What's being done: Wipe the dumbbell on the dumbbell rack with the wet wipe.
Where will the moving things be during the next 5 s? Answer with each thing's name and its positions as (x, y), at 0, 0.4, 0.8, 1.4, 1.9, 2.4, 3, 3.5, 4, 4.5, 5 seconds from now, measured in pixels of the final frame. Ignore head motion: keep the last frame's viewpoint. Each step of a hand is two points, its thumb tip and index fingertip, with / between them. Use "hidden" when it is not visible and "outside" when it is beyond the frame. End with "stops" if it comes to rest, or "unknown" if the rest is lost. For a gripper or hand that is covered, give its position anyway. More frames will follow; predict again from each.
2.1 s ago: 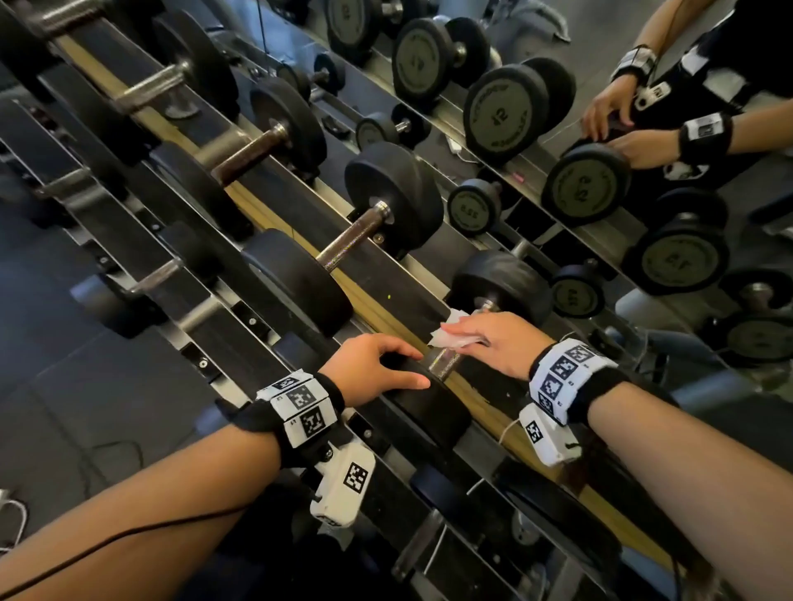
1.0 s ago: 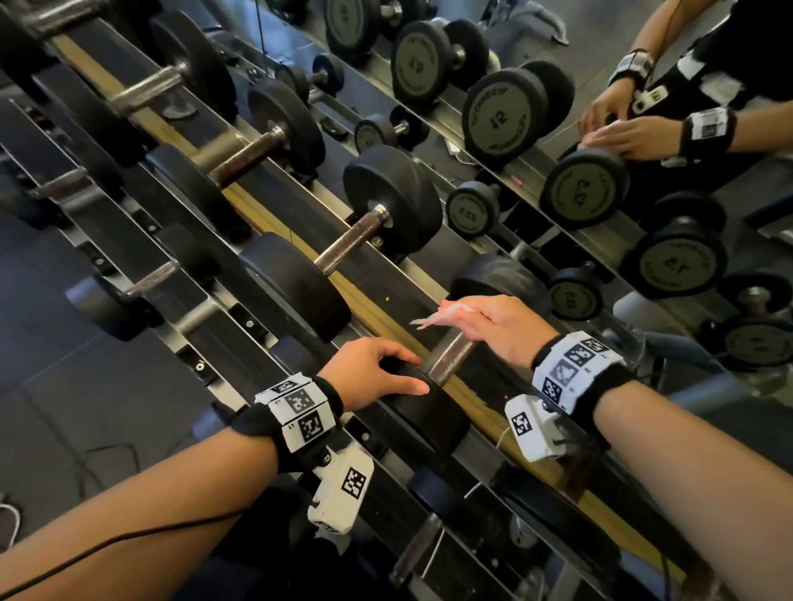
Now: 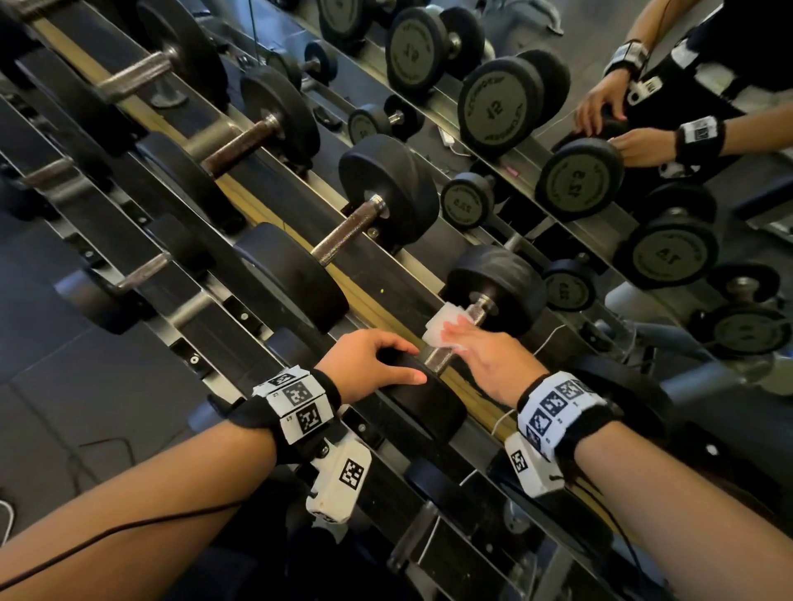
pale pink wet wipe: (445, 326) (461, 306) (436, 350) (441, 344) (432, 342) (448, 319) (427, 345) (437, 344) (460, 305) (455, 333) (469, 329)
right hand: (463, 358)/(440, 337) (473, 334)/(451, 318) (448, 349)/(439, 365) (454, 345)/(440, 351) (446, 333)/(433, 355) (461, 347)/(438, 340) (450, 358)/(424, 359) (451, 361)/(416, 352) (480, 338)/(451, 309) (474, 344)/(454, 352) (461, 345)/(453, 340)

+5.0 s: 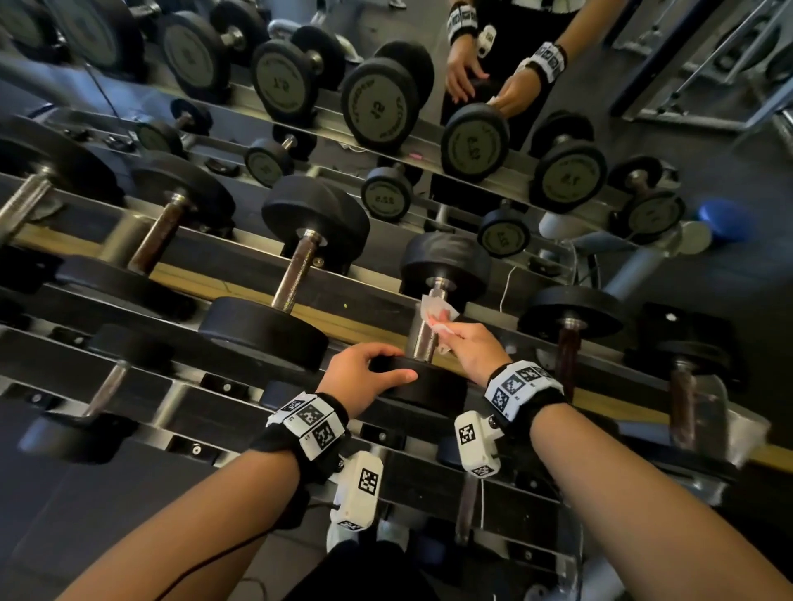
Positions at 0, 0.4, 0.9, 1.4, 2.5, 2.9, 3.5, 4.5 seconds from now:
pale pink wet wipe: (437, 312) (441, 359) (549, 336) (636, 368) (607, 357) (592, 376) (591, 385) (561, 343)
left hand: (414, 378)/(406, 359) (416, 377)/(406, 362) (483, 362)/(490, 341) (574, 414)/(556, 394) (566, 415)/(557, 401) (566, 416)/(559, 401) (568, 416)/(560, 400) (570, 412)/(555, 396)
right hand: (437, 329)/(428, 327) (437, 357)/(431, 372) (563, 327)/(558, 325) (635, 369)/(638, 361) (607, 360)/(592, 353) (598, 378)/(581, 407) (593, 386)/(587, 417) (582, 363)/(549, 344)

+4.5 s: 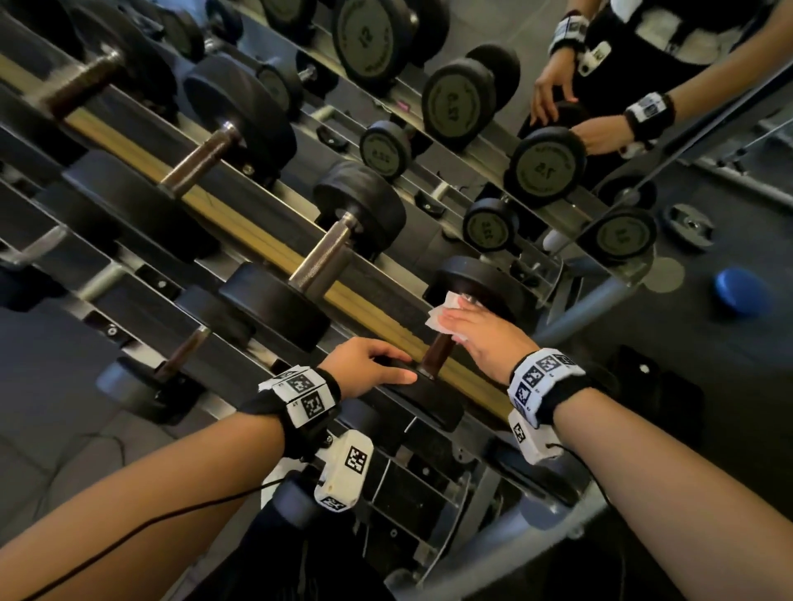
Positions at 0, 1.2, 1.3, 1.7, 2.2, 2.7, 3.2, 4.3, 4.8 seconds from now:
pale pink wet wipe: (447, 316) (427, 350) (429, 348) (432, 358) (490, 359) (481, 335) (452, 368) (447, 364) (475, 345)
right hand: (461, 342)/(437, 314) (453, 382)/(410, 360) (464, 361)/(423, 332) (467, 379)/(417, 356) (501, 359)/(491, 335) (483, 338)/(479, 312) (453, 384)/(433, 375) (443, 374)/(431, 363) (469, 340)/(490, 323)

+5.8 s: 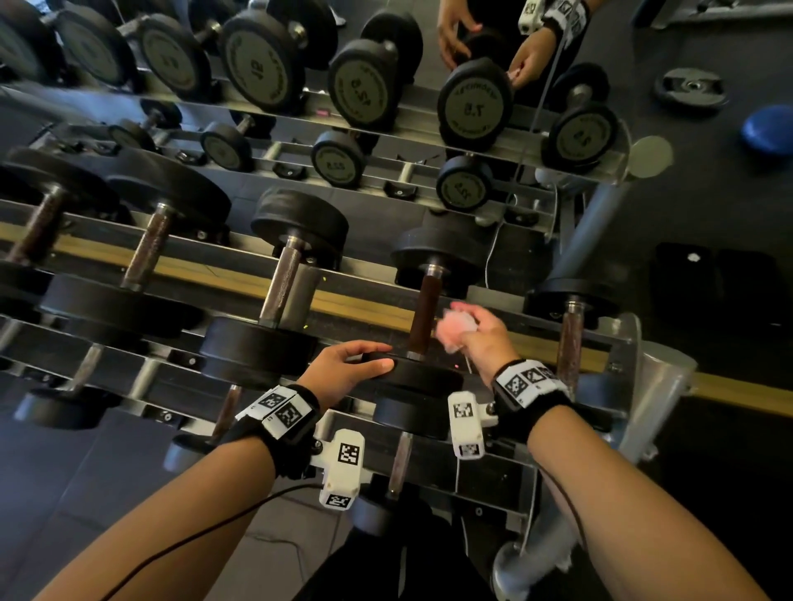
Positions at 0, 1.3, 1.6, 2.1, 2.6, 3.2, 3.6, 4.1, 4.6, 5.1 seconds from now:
pale pink wet wipe: (455, 328) (446, 335) (432, 335) (412, 316) (391, 302) (402, 323) (412, 299) (408, 326) (393, 315) (405, 314)
left hand: (390, 368)/(392, 351) (392, 365)/(389, 337) (418, 348)/(414, 299) (407, 315)/(401, 306) (399, 286)/(403, 281) (411, 322)/(418, 321) (418, 294)/(426, 295) (416, 325)/(405, 344) (396, 298)/(400, 296) (411, 312)/(427, 295)
right hand: (446, 337)/(447, 309) (448, 334)/(448, 325) (436, 325)/(436, 318) (428, 310)/(438, 293) (446, 365)/(436, 350) (434, 377)/(433, 359) stops

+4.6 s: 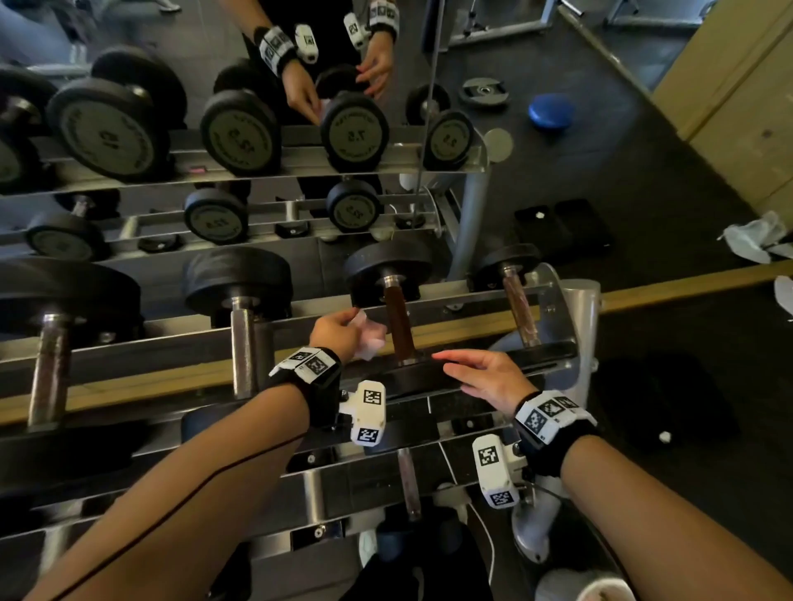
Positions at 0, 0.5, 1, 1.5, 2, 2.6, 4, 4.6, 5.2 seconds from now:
pale pink wet wipe: (367, 336) (382, 329) (380, 332) (382, 342) (371, 325) (384, 345) (508, 294) (507, 293) (507, 307)
left hand: (366, 318)/(365, 316) (387, 324)/(394, 305) (377, 327)/(387, 310) (384, 342)/(401, 328) (373, 311)/(380, 307) (395, 325)/(412, 328) (514, 286)/(516, 278) (514, 285)/(517, 275) (503, 315)/(512, 296)
right hand: (443, 369)/(435, 355) (444, 367)/(435, 353) (444, 365)/(437, 352) (446, 365)/(439, 353) (446, 366)/(436, 355) (441, 367)/(434, 354) (566, 350)/(562, 339) stops

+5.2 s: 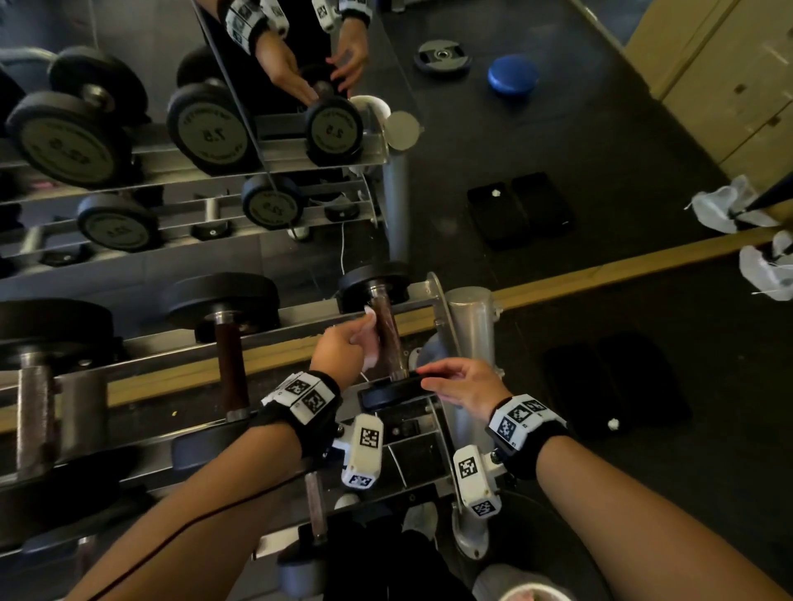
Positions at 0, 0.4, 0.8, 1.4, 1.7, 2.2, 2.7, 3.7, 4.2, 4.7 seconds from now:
pale pink wet wipe: (368, 335) (383, 337) (385, 361) (371, 342) (372, 357) (376, 358) (372, 341) (368, 350) (379, 350) (378, 349)
left hand: (362, 345)/(376, 321) (392, 342)/(399, 348) (392, 385)/(398, 372) (375, 324)/(379, 313) (374, 338)/(376, 328) (378, 344)/(391, 336) (377, 321)/(384, 309) (374, 344)/(380, 323) (379, 334)/(390, 321) (379, 338)/(389, 326)

